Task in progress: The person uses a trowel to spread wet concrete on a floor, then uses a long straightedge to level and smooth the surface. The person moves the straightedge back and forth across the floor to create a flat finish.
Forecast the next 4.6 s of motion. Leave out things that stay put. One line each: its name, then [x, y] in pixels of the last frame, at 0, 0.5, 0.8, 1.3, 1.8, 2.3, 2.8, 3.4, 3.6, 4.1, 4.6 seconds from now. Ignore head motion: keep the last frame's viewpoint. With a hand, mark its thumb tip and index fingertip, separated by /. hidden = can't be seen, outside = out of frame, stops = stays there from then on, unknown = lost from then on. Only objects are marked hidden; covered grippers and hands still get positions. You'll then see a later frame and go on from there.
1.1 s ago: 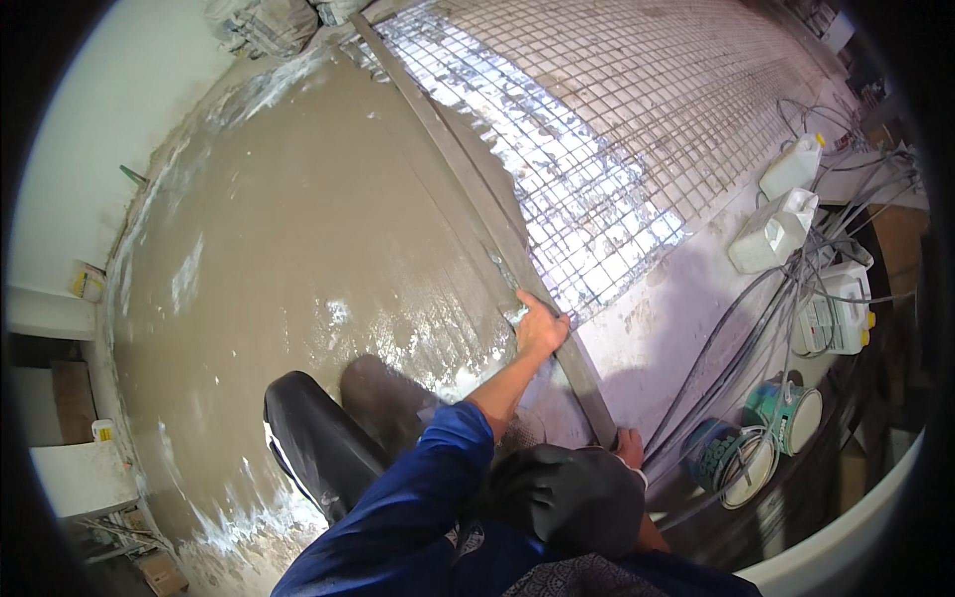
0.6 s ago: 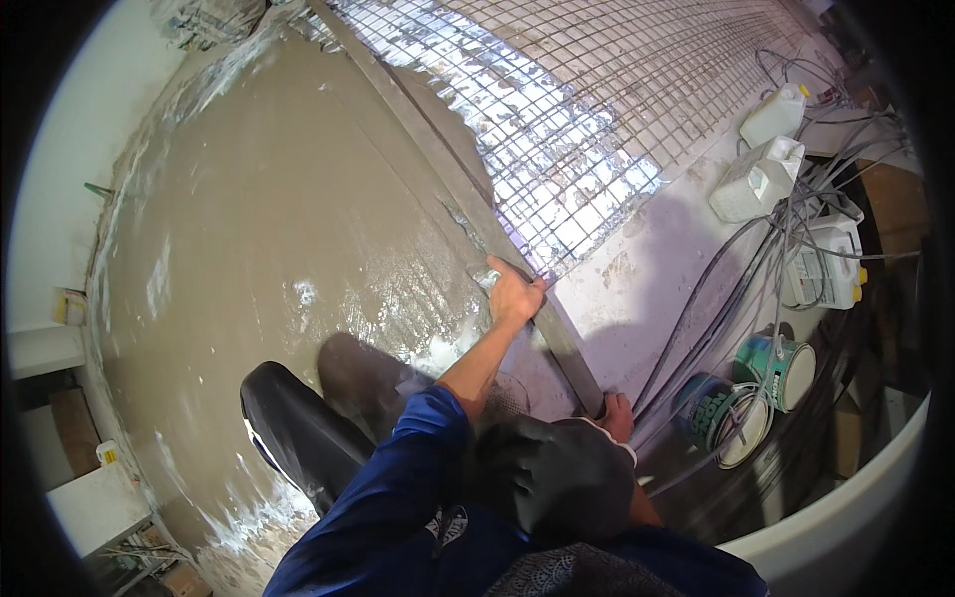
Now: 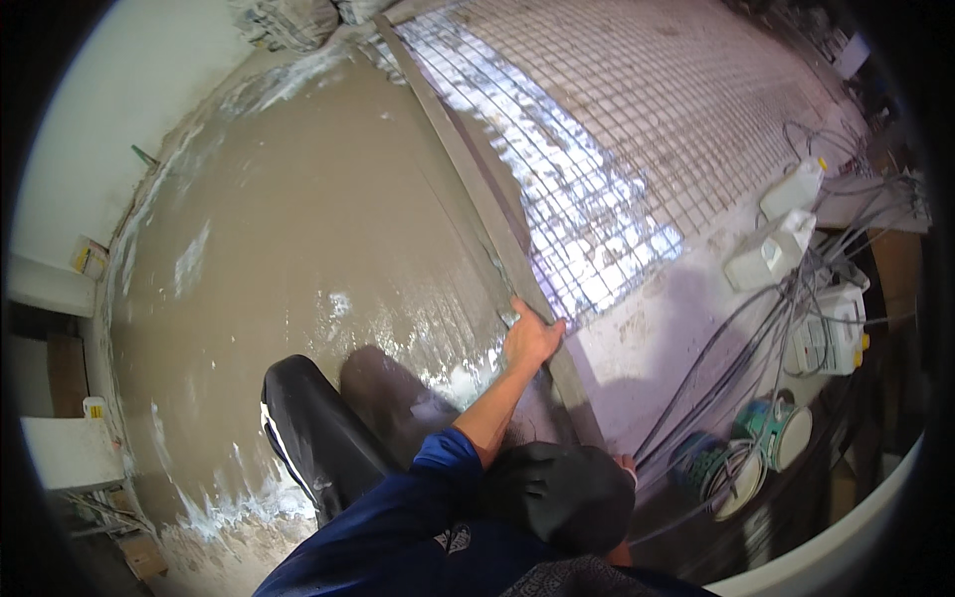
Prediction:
long metal straightedge: [491, 218] [465, 197] [458, 202] [454, 212] [418, 197] [428, 224] [438, 229] [432, 226] [432, 229] [418, 227] [411, 232]
left hand: [559, 324]/[514, 306] [557, 330]/[516, 322] [546, 327]/[508, 320] [543, 337]/[502, 329] [540, 342]/[501, 340] [534, 336]/[498, 336] [530, 334]/[496, 333] [525, 332]/[491, 329] [516, 320]/[483, 319] [476, 276]/[436, 273] [460, 269]/[421, 266]
right hand: [601, 465]/[609, 467] [607, 470]/[611, 469] [604, 464]/[609, 460] [608, 474]/[612, 466] [609, 461]/[613, 454] [605, 455]/[614, 450] [597, 451]/[602, 437] [590, 448]/[596, 435] [580, 444]/[591, 424] [546, 408]/[554, 387] [531, 400]/[535, 380]

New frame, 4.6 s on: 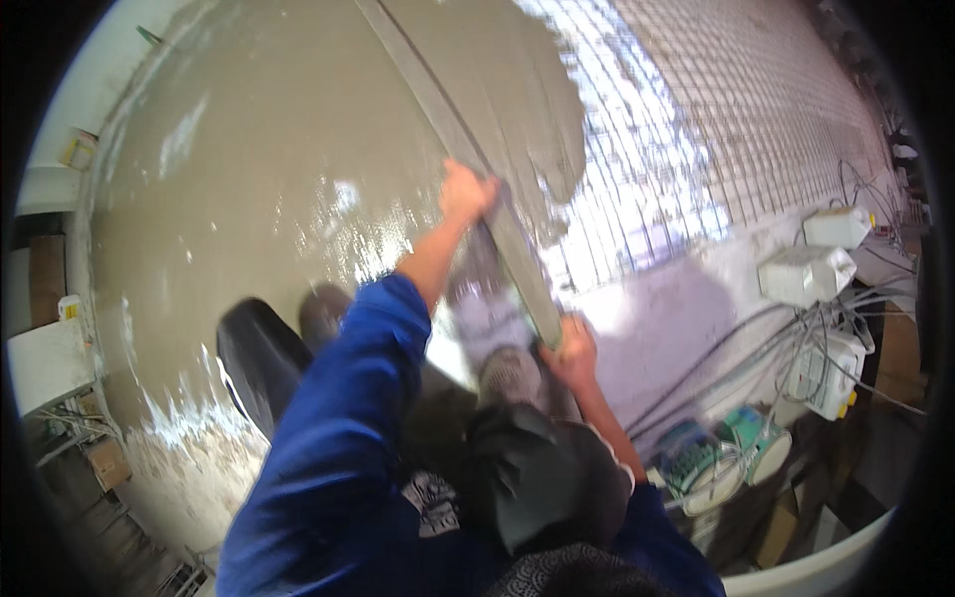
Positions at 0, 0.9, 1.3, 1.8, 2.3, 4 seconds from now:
long metal straightedge: [448, 127] [383, 101] [392, 126] [404, 139] [433, 125] [464, 112]
left hand: [496, 182]/[449, 168] [445, 157]/[401, 156] [461, 192]/[414, 188] [477, 212]/[430, 208] [499, 204]/[453, 194] [535, 233]/[491, 220]
right hand: [543, 346]/[553, 326] [513, 313]/[527, 289] [531, 345]/[544, 324] [544, 365]/[560, 344] [549, 363]/[567, 342] [592, 408]/[599, 399]

